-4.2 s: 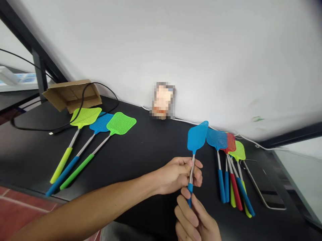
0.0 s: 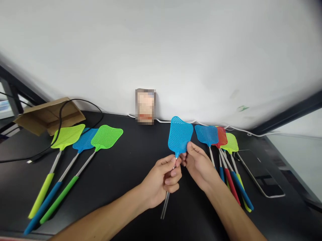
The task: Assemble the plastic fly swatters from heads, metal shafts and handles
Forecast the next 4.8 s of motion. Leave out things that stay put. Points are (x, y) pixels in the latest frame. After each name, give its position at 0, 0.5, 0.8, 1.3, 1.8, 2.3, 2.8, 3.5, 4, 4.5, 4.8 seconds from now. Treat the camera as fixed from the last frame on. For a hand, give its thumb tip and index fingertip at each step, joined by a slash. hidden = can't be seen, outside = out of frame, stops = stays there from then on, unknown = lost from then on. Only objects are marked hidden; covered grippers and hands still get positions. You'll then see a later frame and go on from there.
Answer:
blue swatter head: (180, 136) (180, 137) (182, 137) (181, 135) (193, 140) (202, 152) (189, 138) (194, 137) (173, 143) (178, 144) (178, 144)
metal shaft: (168, 191) (165, 184) (165, 189) (166, 196) (167, 205) (167, 205) (175, 162) (162, 170) (165, 155) (170, 159) (168, 154)
left hand: (177, 158)/(176, 167) (175, 156)/(173, 169) (176, 158)/(175, 170) (176, 158)/(173, 171) (183, 170)/(182, 184) (185, 182)/(181, 197) (180, 160)/(179, 172) (168, 148)/(171, 147) (166, 150)/(167, 135) (167, 152)/(167, 152) (173, 156)/(165, 160)
right hand: (187, 142)/(187, 153) (177, 152)/(179, 145) (176, 156)/(178, 148) (182, 155)/(175, 156) (185, 154)/(185, 162) (184, 163)/(184, 170) (177, 157)/(174, 148) (192, 142)/(196, 144) (178, 153)/(185, 149) (177, 158)/(186, 164) (178, 157)/(185, 162)

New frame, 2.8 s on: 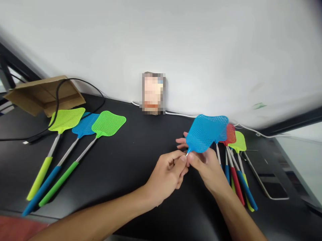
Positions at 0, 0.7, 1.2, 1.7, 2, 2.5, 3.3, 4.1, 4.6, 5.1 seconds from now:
blue swatter head: (205, 133) (206, 131) (181, 136) (187, 137) stops
metal shaft: (185, 157) (168, 164) (171, 148) (177, 153) (175, 147) (175, 147) (175, 147) (171, 148) (170, 146) (170, 141)
blue handle grip: (188, 148) (188, 148) (188, 148) (188, 148) hidden hidden hidden (188, 171) (190, 175) (184, 174)
left hand: (190, 155)/(187, 168) (175, 141)/(179, 140) (172, 142)/(174, 127) (173, 145)/(174, 145) (178, 150)/(171, 153) (178, 152)/(170, 155) (173, 150)/(167, 155) (175, 149)/(165, 152) (171, 145)/(166, 154) (173, 137)/(172, 148)
right hand: (187, 152)/(182, 141) (202, 136)/(204, 139) (185, 147)/(191, 143) (183, 152)/(191, 159) (184, 151)/(190, 157) (184, 152)/(189, 155) (183, 151)/(190, 152) (187, 163)/(199, 174) (185, 161)/(193, 168) (186, 161)/(189, 165)

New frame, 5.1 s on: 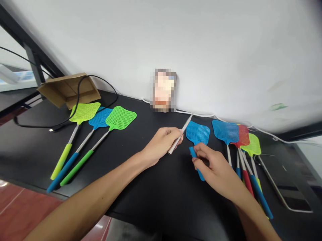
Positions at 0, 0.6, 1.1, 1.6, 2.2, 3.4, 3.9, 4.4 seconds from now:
metal shaft: (180, 135) (175, 122) (179, 124) (172, 128) (175, 132) (193, 153) (232, 157) (186, 160)
blue handle grip: (197, 164) (192, 158) (198, 155) (196, 156) (198, 160) (162, 188) (162, 190) (162, 186)
left hand: (183, 132)/(181, 144) (180, 123)/(178, 126) (188, 132)/(188, 134) (174, 118)/(176, 130) (180, 128)/(181, 138) (198, 151)/(199, 168) (208, 166)/(197, 183) (198, 147)/(189, 166)
right hand: (195, 158)/(197, 162) (189, 159)/(189, 153) (193, 155)/(193, 147) (190, 156)/(190, 150) (190, 159)/(190, 157) (199, 146)/(196, 149) (275, 131)/(270, 139) (196, 146)/(192, 150)

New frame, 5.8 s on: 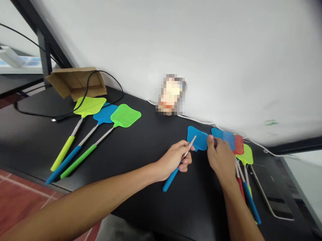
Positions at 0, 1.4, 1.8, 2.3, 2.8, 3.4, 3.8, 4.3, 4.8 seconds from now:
blue swatter head: (198, 139) (214, 125) (213, 126) (212, 124) (212, 127) (208, 133) (207, 132) (206, 131) (181, 108)
metal shaft: (188, 151) (187, 156) (187, 156) (183, 151) (183, 158) (181, 160) (185, 163) (185, 162) (185, 148)
blue handle grip: (171, 179) (171, 172) (171, 172) (167, 170) (164, 177) (163, 178) (165, 182) (167, 182) (190, 174)
left hand: (192, 146)/(193, 150) (195, 145)/(196, 155) (195, 145)/(196, 156) (194, 143)/(195, 151) (194, 146)/(196, 158) (195, 147)/(195, 157) (195, 147)/(196, 160) (195, 145)/(198, 158) (188, 133)/(189, 141)
right hand: (210, 136)/(211, 140) (211, 136)/(209, 146) (208, 138)/(207, 147) (217, 135)/(204, 138) (211, 140)/(206, 145) (215, 138)/(203, 142) (208, 137)/(202, 144) (206, 138)/(195, 145) (182, 155)/(180, 158)

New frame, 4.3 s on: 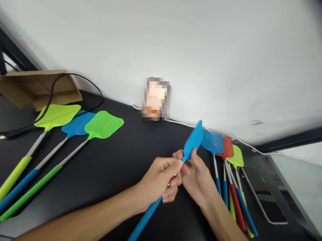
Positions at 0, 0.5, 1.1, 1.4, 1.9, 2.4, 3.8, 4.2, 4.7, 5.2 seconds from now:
blue swatter head: (193, 141) (163, 117) (219, 140) (216, 142) (211, 142) stops
metal shaft: (173, 177) (172, 161) (228, 165) (226, 164) (225, 165) stops
blue handle grip: (145, 219) (175, 199) (242, 208) (242, 204) (249, 199) stops
green swatter head: (104, 125) (104, 125) (104, 125) (104, 125) (104, 125) (203, 157) (234, 128) (310, 145) (194, 126) (198, 127)
metal shaft: (74, 152) (74, 152) (74, 152) (74, 152) (74, 152) (176, 190) (207, 157) (250, 159) (186, 176) (179, 175)
green handle grip: (31, 193) (31, 193) (31, 193) (31, 193) (57, 172) hidden (185, 178) (187, 191) (168, 148) (172, 158)
left hand: (182, 158)/(186, 172) (173, 145)/(175, 153) (178, 156)/(183, 165) (180, 165)/(185, 170) (68, 168)/(62, 161) (169, 212)/(169, 207) (194, 166)/(191, 180) (193, 179)/(191, 196) (166, 149)/(165, 152) (183, 155)/(181, 157)
right hand: (194, 148)/(183, 157) (168, 171)/(167, 174) (226, 163)/(230, 172) (220, 161)/(229, 165) (201, 154)/(206, 151) (189, 157)/(189, 158) (214, 147)/(207, 153) (271, 148)/(271, 154) (191, 151)/(184, 156) (189, 152)/(186, 151)

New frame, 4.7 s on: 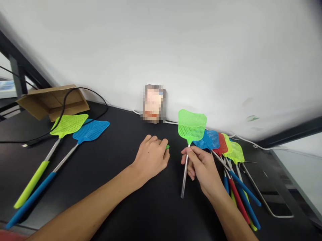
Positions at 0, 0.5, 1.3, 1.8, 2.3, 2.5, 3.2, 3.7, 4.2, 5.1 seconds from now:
green swatter head: (192, 126) (195, 127) (204, 137) (200, 136) (199, 134) (196, 137) (210, 143) (194, 134) (211, 129) (178, 142)
metal shaft: (185, 171) (179, 171) (175, 168) (166, 179) (169, 174) (171, 169) (168, 184) (167, 179) (168, 177) (166, 145)
green handle grip: (167, 147) (171, 156) (178, 175) stops
left hand: (166, 148)/(165, 151) (180, 152)/(180, 154) (184, 154)/(186, 162) (186, 156)/(184, 167) (183, 154)/(184, 165) (183, 153)/(184, 162) (188, 162)/(189, 174) (182, 154)/(185, 164) (183, 155)/(186, 164) (164, 150)/(168, 144)
right hand: (187, 148)/(183, 153) (185, 149)/(184, 149) (195, 146)/(189, 152) (191, 149)/(188, 157) (195, 147)/(187, 149) (192, 150)/(186, 152) (193, 147)/(191, 150) (196, 148)/(194, 155) (214, 140)/(215, 147) (184, 152)/(189, 152)

